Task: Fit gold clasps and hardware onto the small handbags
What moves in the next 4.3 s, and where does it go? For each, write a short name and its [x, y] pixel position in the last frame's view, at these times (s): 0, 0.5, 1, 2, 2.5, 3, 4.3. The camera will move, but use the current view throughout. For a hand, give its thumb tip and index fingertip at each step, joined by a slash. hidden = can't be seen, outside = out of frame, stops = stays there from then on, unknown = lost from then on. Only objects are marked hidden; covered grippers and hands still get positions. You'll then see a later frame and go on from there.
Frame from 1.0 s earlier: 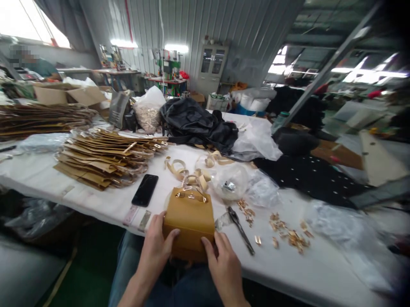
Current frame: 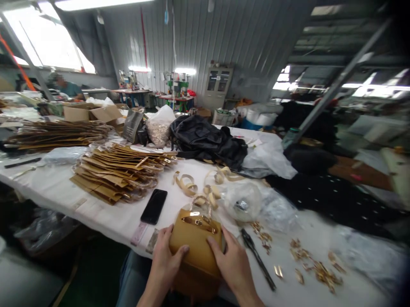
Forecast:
tan handbag panel with gold clasp: [196, 252] [202, 245] [208, 248] hidden hidden [185, 258] [186, 209]
left hand: [180, 243]/[172, 224] [201, 250]/[182, 225] [201, 253]/[182, 228] unknown
right hand: [209, 236]/[217, 224] [218, 240]/[229, 228] [226, 241]/[236, 229] unknown

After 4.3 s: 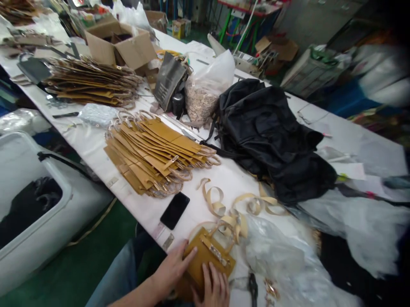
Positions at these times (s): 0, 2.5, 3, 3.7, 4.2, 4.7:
tan handbag panel with gold clasp: [206, 263] hidden hidden hidden [63, 263] [183, 229]
thin white tape roll: hidden hidden outside outside outside [78, 201]
right hand: [200, 277]/[207, 264] [28, 74]/[33, 75] outside outside [31, 224]/[33, 222] [190, 233]/[191, 232]

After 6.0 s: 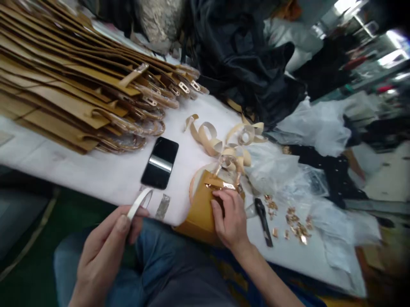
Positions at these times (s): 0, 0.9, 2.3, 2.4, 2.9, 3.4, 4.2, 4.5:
tan handbag panel with gold clasp: [206, 207] [236, 236] [236, 236] [236, 236] [236, 236] [227, 243] [220, 236] [220, 235]

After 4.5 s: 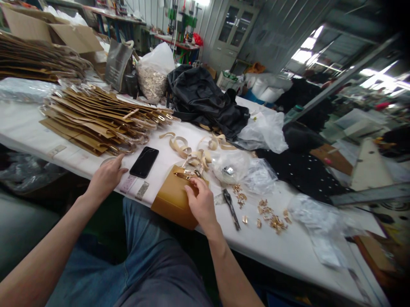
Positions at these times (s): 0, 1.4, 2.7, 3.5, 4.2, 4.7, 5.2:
tan handbag panel with gold clasp: [177, 197] [181, 202] [182, 202] [184, 202] [182, 202] [180, 202] [186, 201]
left hand: [128, 168]/[126, 155] [185, 187]/[195, 183] stops
right hand: [189, 186]/[190, 180] [192, 183]/[189, 181] [197, 179]/[192, 176] [196, 180]/[189, 177] unknown

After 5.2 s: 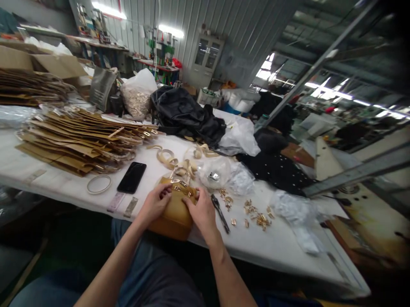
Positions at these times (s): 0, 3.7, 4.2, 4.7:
tan handbag panel with handles: hidden [115, 105] outside [40, 279]
right hand: [187, 197]/[194, 189] [134, 100]/[136, 105] outside outside

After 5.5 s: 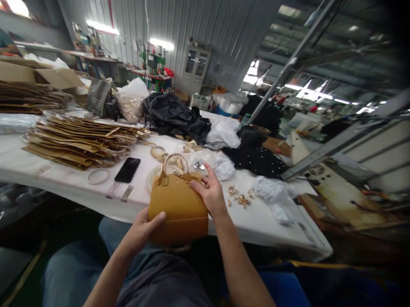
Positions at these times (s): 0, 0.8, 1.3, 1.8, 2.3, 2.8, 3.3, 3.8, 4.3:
tan handbag panel with handles: [178, 209] [163, 189] [165, 188] [166, 187] [167, 187] [166, 191] [166, 191] [169, 182] [168, 185]
small gold clasp piece: hidden hidden hidden hidden hidden hidden [211, 183] [196, 180] [229, 185]
left hand: [165, 214]/[169, 207] [160, 178]/[155, 167] [163, 174]/[158, 170] [164, 173]/[159, 169] [164, 174]/[159, 169] [165, 174]/[159, 169] [165, 174]/[159, 170] [180, 179]/[181, 174] [179, 182]/[178, 185]
right hand: [192, 182]/[201, 165] [174, 172]/[176, 172] [183, 167]/[186, 167] [188, 167]/[190, 166] [190, 169]/[199, 164] [209, 175]/[206, 174] [209, 184]/[212, 185] [196, 180]/[197, 180] [229, 187]/[226, 186]

